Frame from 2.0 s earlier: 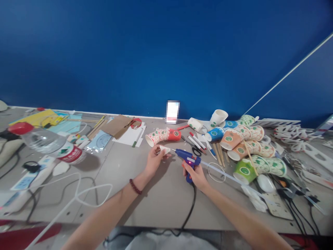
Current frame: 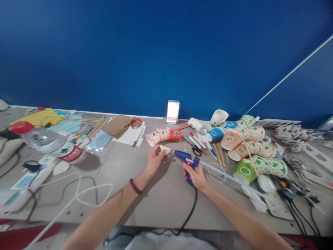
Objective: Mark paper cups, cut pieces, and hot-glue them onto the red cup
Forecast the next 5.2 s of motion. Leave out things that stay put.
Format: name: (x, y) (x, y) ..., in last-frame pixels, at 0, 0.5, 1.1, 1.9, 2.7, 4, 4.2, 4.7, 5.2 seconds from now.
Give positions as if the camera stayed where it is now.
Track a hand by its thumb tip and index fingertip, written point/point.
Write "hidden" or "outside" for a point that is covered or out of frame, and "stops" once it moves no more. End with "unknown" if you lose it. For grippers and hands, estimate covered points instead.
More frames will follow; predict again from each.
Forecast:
blue hot glue gun: (188, 159) (188, 159) (188, 159) (188, 159) (188, 159) (191, 158) (192, 160) (191, 164) (190, 167)
small white paper cutout: (164, 150) (165, 150) (165, 150) (164, 150) (165, 150) (164, 150) (163, 149) (169, 150) (171, 152)
right hand: (184, 163)/(185, 171) (183, 163)/(185, 172) (184, 163)/(184, 170) (183, 163)/(184, 170) (183, 162)/(184, 170) (185, 162)/(184, 166) (186, 164)/(182, 163) unknown

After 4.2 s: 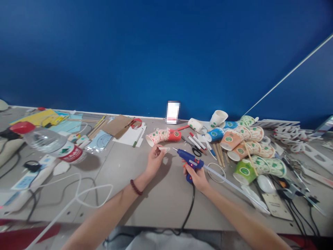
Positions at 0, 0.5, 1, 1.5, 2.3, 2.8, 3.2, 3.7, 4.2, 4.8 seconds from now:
blue hot glue gun: (192, 160) (191, 164) (189, 168) (191, 165) stops
small white paper cutout: (163, 149) (169, 151) (171, 152) stops
left hand: (167, 150)/(164, 149) (168, 151)/(165, 151) (171, 153)/(170, 150) stops

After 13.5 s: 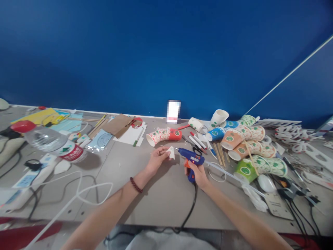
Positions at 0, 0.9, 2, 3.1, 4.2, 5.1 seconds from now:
right hand: (189, 161)/(186, 166) (188, 161)/(188, 170) (188, 162)/(189, 172) (189, 162)/(186, 168) (188, 161)/(188, 169) (188, 162)/(188, 171)

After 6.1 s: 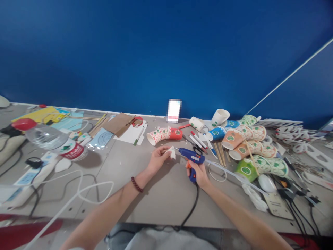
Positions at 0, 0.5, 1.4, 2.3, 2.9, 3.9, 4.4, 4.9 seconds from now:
right hand: (189, 160)/(188, 168) (189, 160)/(187, 167) (189, 160)/(185, 165) (189, 160)/(185, 165) (188, 161)/(184, 165) (184, 166)/(183, 170) stops

